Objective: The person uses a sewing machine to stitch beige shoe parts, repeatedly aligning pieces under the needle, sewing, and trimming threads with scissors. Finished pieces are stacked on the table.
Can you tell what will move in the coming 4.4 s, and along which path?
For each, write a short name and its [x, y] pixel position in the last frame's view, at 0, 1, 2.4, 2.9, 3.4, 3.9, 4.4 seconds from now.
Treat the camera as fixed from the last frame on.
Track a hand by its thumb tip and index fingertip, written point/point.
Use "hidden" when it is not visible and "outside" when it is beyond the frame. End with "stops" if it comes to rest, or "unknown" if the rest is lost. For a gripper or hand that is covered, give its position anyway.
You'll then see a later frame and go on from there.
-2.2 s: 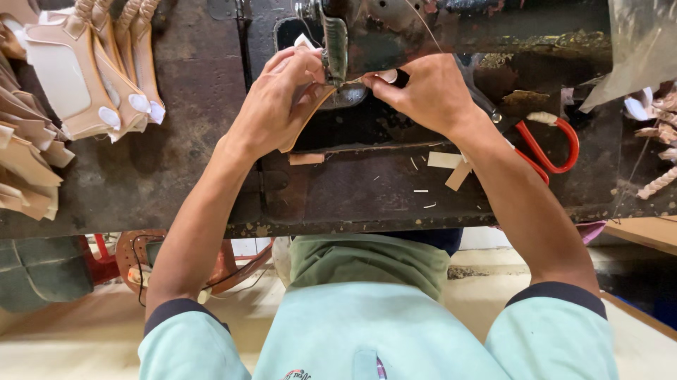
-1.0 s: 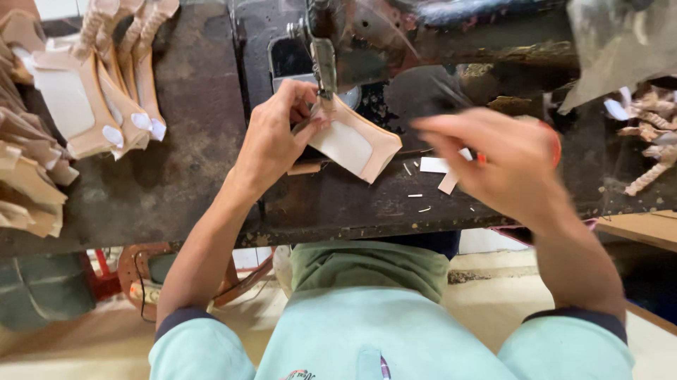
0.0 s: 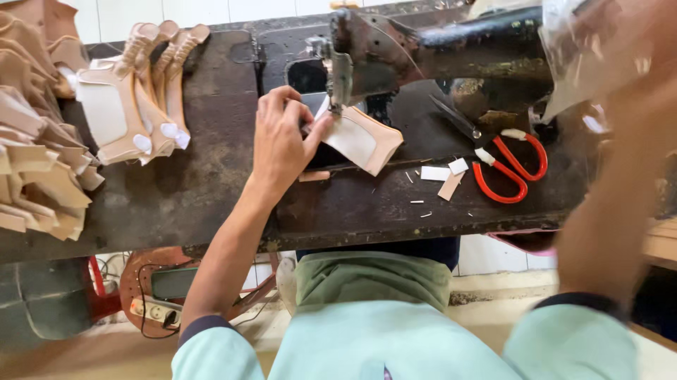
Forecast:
beige shoe upper with braided strap: [360, 137] [315, 180] [289, 128] [284, 127] [280, 113] [285, 85] [291, 73]
small white fastener tab: hidden hidden [346, 125] [340, 125] [342, 114] [339, 114] [336, 115]
left hand: [325, 122]/[305, 120] [281, 172]/[271, 180] [346, 157]/[336, 137] [342, 156]/[334, 137] [334, 145]/[341, 114] [320, 138]/[331, 115] [314, 130]/[319, 118]

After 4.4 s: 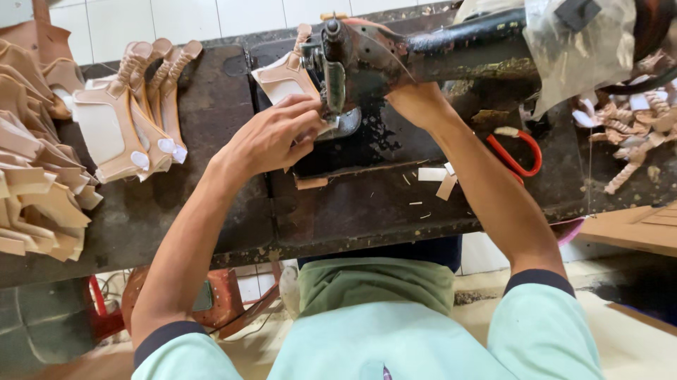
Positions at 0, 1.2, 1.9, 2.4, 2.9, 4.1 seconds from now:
beige shoe upper with braided strap: [288, 84] [333, 162] [369, 134] [365, 109] [365, 108] [312, 146]
left hand: [311, 139]/[316, 127] [318, 139]/[311, 118] [333, 153]/[319, 120] [319, 132]/[311, 114] [323, 133]/[326, 106] [339, 154]/[326, 138]
right hand: [367, 77]/[357, 53] [368, 92]/[363, 97] [367, 154]/[386, 108] [386, 116]/[389, 100] [376, 110]/[381, 100] [361, 99]/[364, 105]

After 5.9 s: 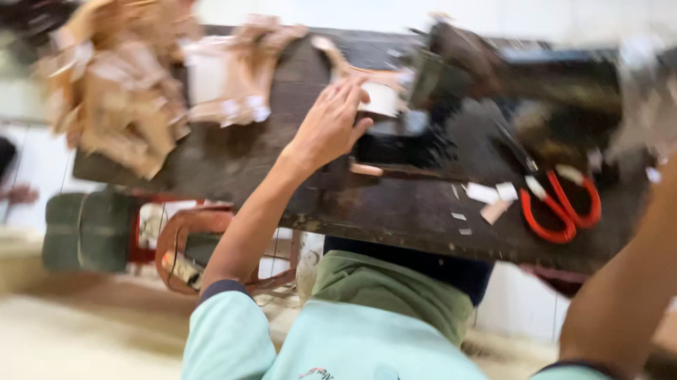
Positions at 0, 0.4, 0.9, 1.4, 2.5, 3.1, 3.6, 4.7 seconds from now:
beige shoe upper with braided strap: [372, 93] [370, 77] stops
beige shoe upper with white panel: hidden hidden [37, 50] [388, 150] [412, 195] [424, 164] [425, 164] [431, 134]
left hand: [364, 124]/[359, 100] [172, 91]/[163, 90] [19, 51]/[13, 39] [359, 199]/[369, 188] [397, 173]/[397, 157] [390, 170]/[397, 156] [387, 171]/[398, 153] [394, 145]/[400, 133]

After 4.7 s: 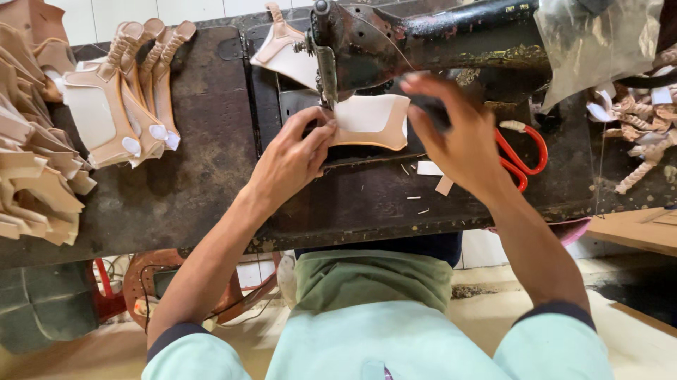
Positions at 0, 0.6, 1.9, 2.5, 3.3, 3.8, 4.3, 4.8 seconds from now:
beige shoe upper with braided strap: [288, 55] [288, 55] [25, 51] [97, 111] stops
beige shoe upper with white panel: [365, 119] [362, 105] [362, 105] [362, 105] [365, 99] [369, 97] [365, 101] [363, 107]
red-handled scissors: [510, 146] [493, 141] [422, 123] [468, 145] [490, 142] stops
left hand: [330, 141]/[332, 128] [313, 117]/[306, 105] [34, 81]/[32, 89] [253, 126]/[245, 132] [346, 126]/[347, 100] [350, 120]/[350, 90] [365, 119]/[365, 107] [364, 149]/[371, 121]
right hand: [412, 111]/[418, 88] [481, 151]/[496, 116] [405, 131]/[431, 100] [466, 146]/[487, 117] [360, 121]/[361, 103] [364, 111]/[367, 95] [364, 120]/[376, 108] [390, 76]/[391, 83]

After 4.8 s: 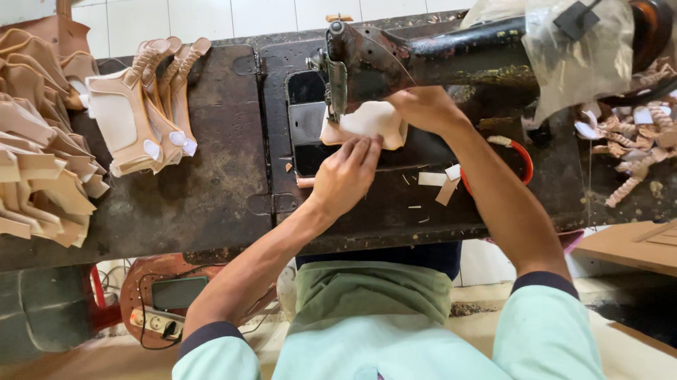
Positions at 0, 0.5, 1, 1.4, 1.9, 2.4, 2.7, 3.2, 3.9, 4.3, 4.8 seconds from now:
beige shoe upper with white panel: [367, 123] [365, 129] [364, 139] [358, 139] [355, 132] [356, 133] [357, 128] [357, 126] [366, 121] [358, 127] [352, 122]
left hand: [368, 162]/[375, 135] [368, 161]/[371, 137] [342, 167]/[350, 149] [337, 159]/[341, 146] [348, 175]/[347, 160] [337, 176]/[354, 152] [336, 168]/[354, 145] [329, 151]/[343, 137] [332, 143]/[330, 134] [334, 136]/[321, 110] [329, 128]/[330, 106]
right hand: [392, 95]/[393, 101] [386, 110]/[394, 117] [380, 109]/[383, 114] [378, 150]/[392, 141] [380, 169]/[371, 160] [377, 166]/[372, 155] [379, 159]/[372, 149] [378, 163]/[363, 147] [356, 173]/[341, 156] [373, 106]/[376, 113] [364, 102]/[359, 103]

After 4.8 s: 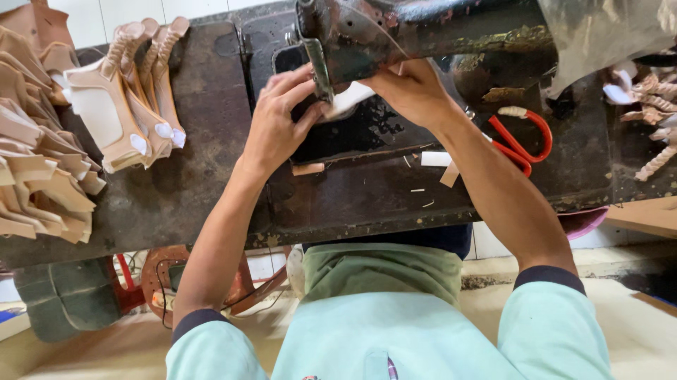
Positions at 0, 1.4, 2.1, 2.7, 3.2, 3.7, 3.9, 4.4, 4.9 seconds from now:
beige shoe upper with white panel: [349, 98] [286, 87] [286, 63] [290, 57] [292, 118] stops
left hand: [324, 107]/[323, 82] [331, 116]/[308, 107] [272, 68]/[255, 48] [252, 61]/[237, 47] [295, 146]/[282, 129] [439, 149]/[446, 145] [434, 144]/[440, 137] [426, 141]/[431, 132] [430, 142]/[435, 133]
right hand: [360, 75]/[355, 76] [417, 120]/[414, 89] unknown

